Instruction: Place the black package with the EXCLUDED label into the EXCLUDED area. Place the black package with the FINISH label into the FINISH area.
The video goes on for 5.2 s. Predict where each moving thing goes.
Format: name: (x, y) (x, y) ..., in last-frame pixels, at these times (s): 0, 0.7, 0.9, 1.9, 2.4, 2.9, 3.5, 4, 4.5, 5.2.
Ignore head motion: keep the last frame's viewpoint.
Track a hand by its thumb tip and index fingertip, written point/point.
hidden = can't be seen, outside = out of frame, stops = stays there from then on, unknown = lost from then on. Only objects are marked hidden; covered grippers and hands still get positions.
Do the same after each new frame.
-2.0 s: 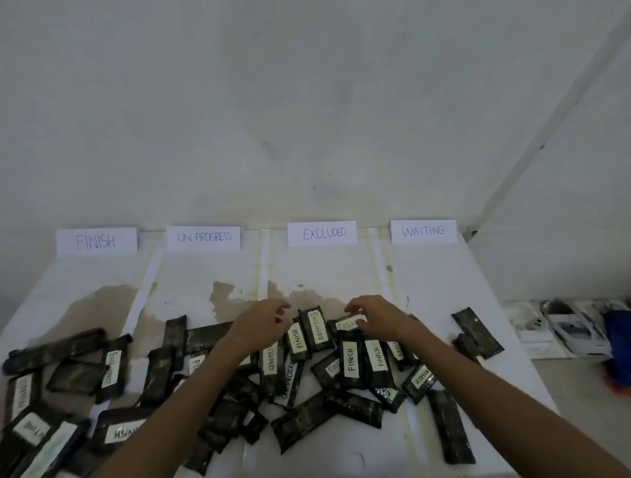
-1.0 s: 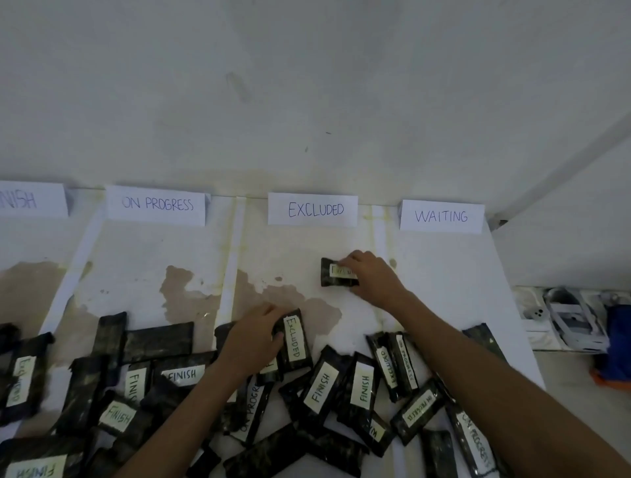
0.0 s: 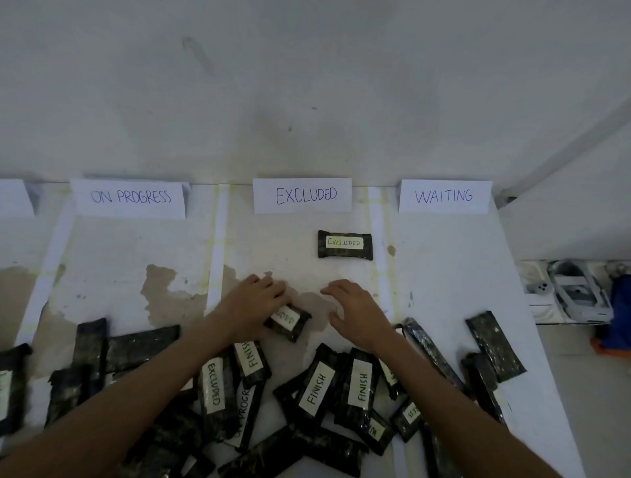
black EXCLUDED package: (281, 316) (281, 243) stops
black FINISH package: (317, 387) (317, 387) (316, 389) (112, 370) outside (15, 236) stops
black EXCLUDED package: (90, 350) (90, 350) (90, 350) (90, 350) (88, 349) (101, 346) (103, 334) (71, 357) (125, 318) (325, 290)
left hand: (261, 334)/(282, 306) (272, 261)/(276, 234) (277, 299)/(282, 278) (100, 401)/(104, 348) outside outside/(4, 222) (16, 350)/(35, 320) (31, 343)/(45, 320) (80, 330)/(84, 308) (227, 334)/(246, 314)
right hand: (332, 313)/(323, 291) (330, 315)/(314, 300) (330, 380)/(309, 347) (135, 401)/(142, 340) (70, 354)/(81, 319) (63, 353)/(93, 323) (90, 328)/(102, 302) (54, 341)/(72, 315) (92, 355)/(117, 307) (323, 312)/(324, 285)

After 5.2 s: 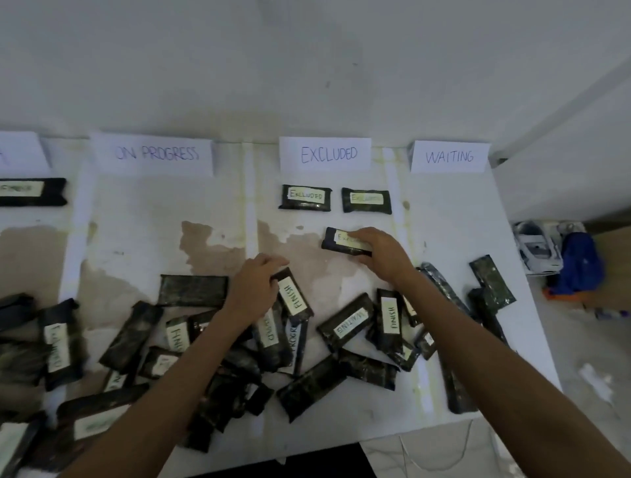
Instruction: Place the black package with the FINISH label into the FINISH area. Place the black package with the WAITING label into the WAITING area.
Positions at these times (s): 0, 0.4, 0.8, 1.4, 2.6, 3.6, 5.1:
black EXCLUDED package: (349, 241) (349, 227) (352, 225) stops
black FINISH package: (292, 295) (294, 299) (291, 302) (282, 299) outside outside outside
black WAITING roll package: (15, 310) (15, 310) (15, 310) (15, 310) (15, 310) outside (263, 259)
left hand: (271, 279)/(287, 261) (280, 281)/(301, 261) (268, 305)/(297, 281) (277, 300)/(272, 272) outside outside (197, 262)/(187, 228)
right hand: (353, 259)/(351, 235) (359, 244)/(353, 225) (356, 245)/(351, 218) (284, 307)/(291, 304) (77, 292)/(79, 277) outside (272, 285)/(272, 245)

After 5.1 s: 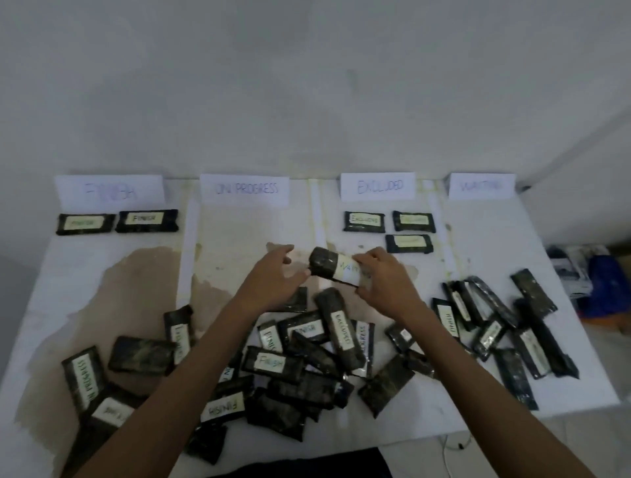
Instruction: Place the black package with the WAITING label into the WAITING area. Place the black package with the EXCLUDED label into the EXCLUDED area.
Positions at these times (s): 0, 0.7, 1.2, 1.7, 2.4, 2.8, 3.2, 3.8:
black WAITING roll package: (345, 269) (498, 237) (506, 213) stops
black EXCLUDED package: (533, 292) (533, 292) (533, 292) (533, 292) (535, 257) (505, 253) (428, 250) (368, 251)
left hand: (309, 267)/(295, 243) (463, 242)/(460, 220) (477, 225)/(476, 204) (475, 241)/(470, 222) (503, 265)/(507, 251) (509, 272)/(492, 240) (416, 265)/(418, 235) (358, 269)/(362, 244)
right hand: (358, 289)/(355, 256) (514, 249)/(504, 229) (519, 220)/(510, 204) (520, 246)/(520, 227) (541, 249)/(538, 238) (509, 245)/(507, 242) (463, 237)/(460, 235) (420, 267)/(410, 255)

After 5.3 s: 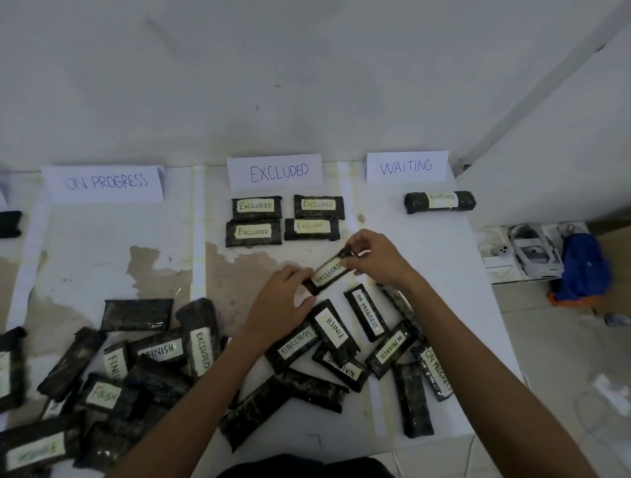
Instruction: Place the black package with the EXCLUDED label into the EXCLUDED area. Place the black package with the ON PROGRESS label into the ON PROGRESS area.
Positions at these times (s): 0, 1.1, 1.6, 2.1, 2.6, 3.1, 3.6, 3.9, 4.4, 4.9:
slim black EXCLUDED package: (330, 270) (320, 250) stops
slim black ON PROGRESS package: (367, 311) (363, 304) (271, 288) (171, 232) (163, 222) stops
wide black ON PROGRESS package: (137, 314) (137, 314) (137, 314) (137, 314) (137, 314) (135, 297) (105, 309) (98, 292) (93, 234) (91, 226)
left hand: (313, 295)/(311, 268) (309, 261)/(309, 239) (240, 291)/(242, 272) (103, 272)/(103, 243) (92, 270)/(98, 243) (64, 315)/(68, 287) (70, 314)/(61, 276) (61, 291)/(65, 272) (51, 245)/(48, 231) (49, 258)/(46, 237)
right hand: (343, 263)/(348, 250) (362, 317)/(366, 291) (261, 311)/(269, 267) (172, 238)/(160, 225) (142, 250)/(135, 230) (121, 300)/(127, 285) (98, 304)/(100, 291) (67, 300)/(86, 264) (97, 242)/(85, 224) (85, 256)/(64, 244)

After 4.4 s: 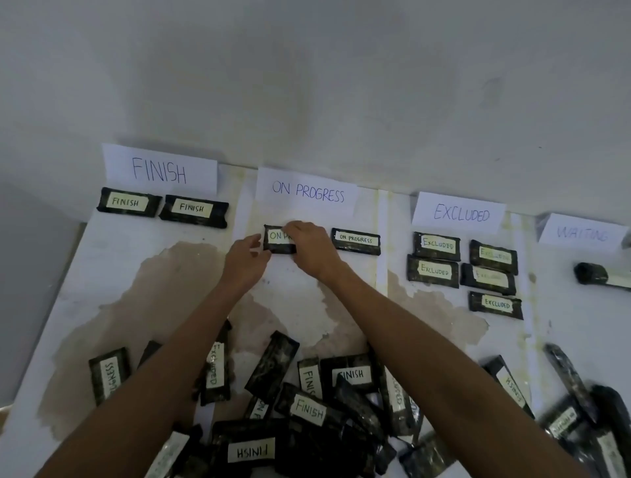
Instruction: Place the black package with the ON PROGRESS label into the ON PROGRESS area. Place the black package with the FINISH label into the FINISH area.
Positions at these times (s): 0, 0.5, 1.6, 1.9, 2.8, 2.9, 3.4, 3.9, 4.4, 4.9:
black FINISH package: (272, 366) (272, 366) (283, 336) (322, 331) (271, 303) (249, 296) (193, 248) (191, 242) stops
black EXCLUDED package: (216, 365) (216, 365) (216, 365) (216, 365) (216, 365) (216, 365) (216, 365) (216, 365) (211, 360) (346, 331)
left hand: (266, 247)/(256, 230) (263, 260)/(257, 236) (262, 327)/(275, 320) (306, 318)/(307, 301) (225, 312)/(225, 282) (196, 311)/(199, 280) (154, 291)/(146, 260) (165, 304)/(165, 277) (176, 357)/(178, 326) (283, 347)/(287, 318)
right hand: (298, 251)/(287, 230) (292, 264)/(273, 248) (305, 350)/(292, 314) (338, 356)/(335, 313) (280, 331)/(284, 290) (256, 321)/(260, 280) (197, 266)/(199, 235) (195, 275)/(199, 250) (204, 366)/(222, 320) (343, 347)/(345, 313)

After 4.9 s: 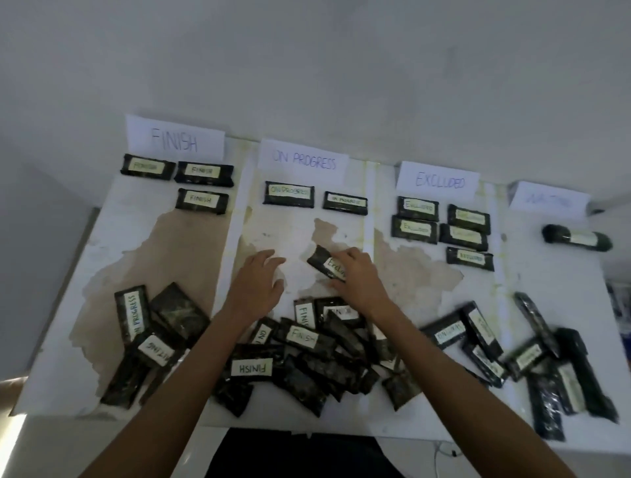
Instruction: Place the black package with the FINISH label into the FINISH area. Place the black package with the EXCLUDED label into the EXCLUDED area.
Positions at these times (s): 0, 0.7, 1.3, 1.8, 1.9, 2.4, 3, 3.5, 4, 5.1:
black EXCLUDED package: (332, 266) (418, 255) (423, 257) (423, 257) (423, 257) (420, 249) stops
black EXCLUDED roll package: (383, 335) (375, 319) (386, 303) (460, 290) (458, 285) (456, 276) stops
black FINISH package: (481, 328) (481, 328) (481, 328) (481, 328) (481, 328) (481, 328) (478, 327) (422, 321) (294, 301) (141, 209)
left hand: (279, 278)/(282, 256) (367, 294)/(370, 274) (378, 285)/(371, 266) (417, 308)/(417, 283) (417, 306)/(418, 282) (412, 289)/(415, 265) (435, 333)/(431, 311) (412, 328)/(414, 309) (287, 326)/(279, 285) (128, 229)/(130, 198)
right hand: (330, 281)/(332, 254) (421, 265)/(410, 246) (379, 319)/(391, 286) (486, 309)/(460, 282) (486, 303)/(458, 278) (480, 288)/(456, 266) (469, 337)/(481, 308) (431, 306)/(429, 301) (307, 288)/(310, 281) (209, 262)/(205, 244)

